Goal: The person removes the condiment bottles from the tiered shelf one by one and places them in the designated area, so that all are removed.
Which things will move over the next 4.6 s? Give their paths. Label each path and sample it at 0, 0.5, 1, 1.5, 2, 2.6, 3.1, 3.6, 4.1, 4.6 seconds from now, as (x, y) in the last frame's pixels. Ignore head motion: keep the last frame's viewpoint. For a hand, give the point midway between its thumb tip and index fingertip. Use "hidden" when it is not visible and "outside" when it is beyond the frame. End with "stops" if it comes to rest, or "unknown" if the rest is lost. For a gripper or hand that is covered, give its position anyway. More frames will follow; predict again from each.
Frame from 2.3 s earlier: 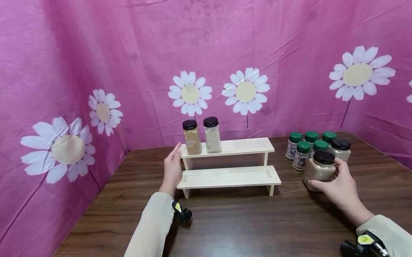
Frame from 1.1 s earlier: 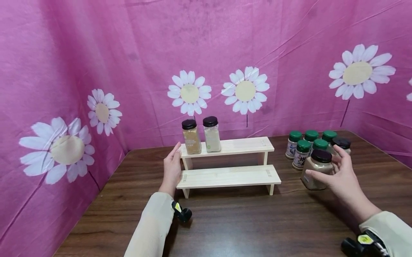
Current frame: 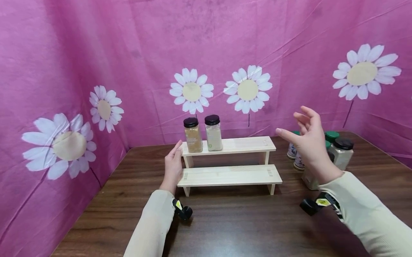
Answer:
black-lidded square jar of white powder: (214, 133) (214, 133) (214, 133) (214, 133) (213, 132) (213, 132) (215, 132) (216, 132) (219, 136) (227, 144)
right hand: (296, 117) (263, 118) (239, 124) (224, 129) (216, 132) (217, 134) (218, 134) (219, 135) (222, 139) (231, 147)

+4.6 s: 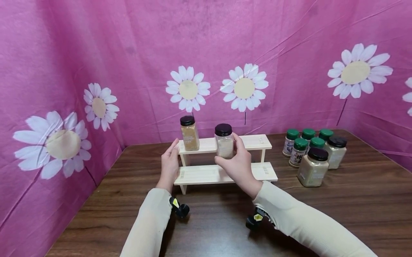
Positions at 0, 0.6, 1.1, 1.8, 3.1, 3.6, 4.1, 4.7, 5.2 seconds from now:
black-lidded square jar of white powder: (224, 142) (243, 151) (258, 154) (285, 163) (352, 161) (358, 162) (350, 160) (340, 159) (337, 163)
right hand: (227, 145) (246, 154) (263, 156) (289, 167) (355, 168) (358, 164) unknown

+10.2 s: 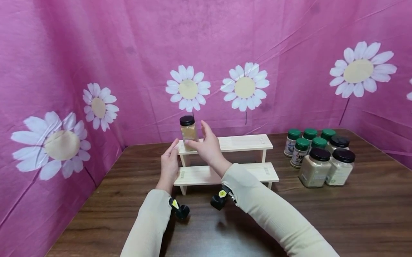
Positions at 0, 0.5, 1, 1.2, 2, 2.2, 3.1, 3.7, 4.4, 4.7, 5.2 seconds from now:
black-lidded square jar of golden-brown powder: (189, 133) (189, 132) (189, 132) (189, 133) (194, 132) (198, 132) (226, 138) (254, 141) (289, 137) (305, 137) (339, 136)
right hand: (197, 130) (193, 132) (193, 133) (193, 133) (198, 133) (201, 134) (230, 140) (260, 142) (294, 138) (312, 138) (345, 137)

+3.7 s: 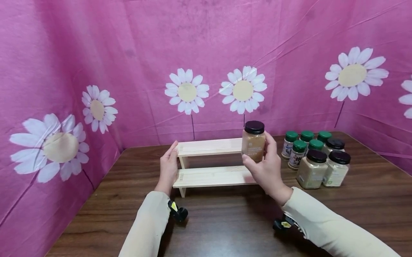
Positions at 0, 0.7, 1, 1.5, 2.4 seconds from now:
black-lidded square jar of golden-brown powder: (253, 143) (286, 139) (303, 139) (335, 137) (377, 140)
right hand: (259, 144) (292, 140) (309, 140) (341, 138) (382, 142)

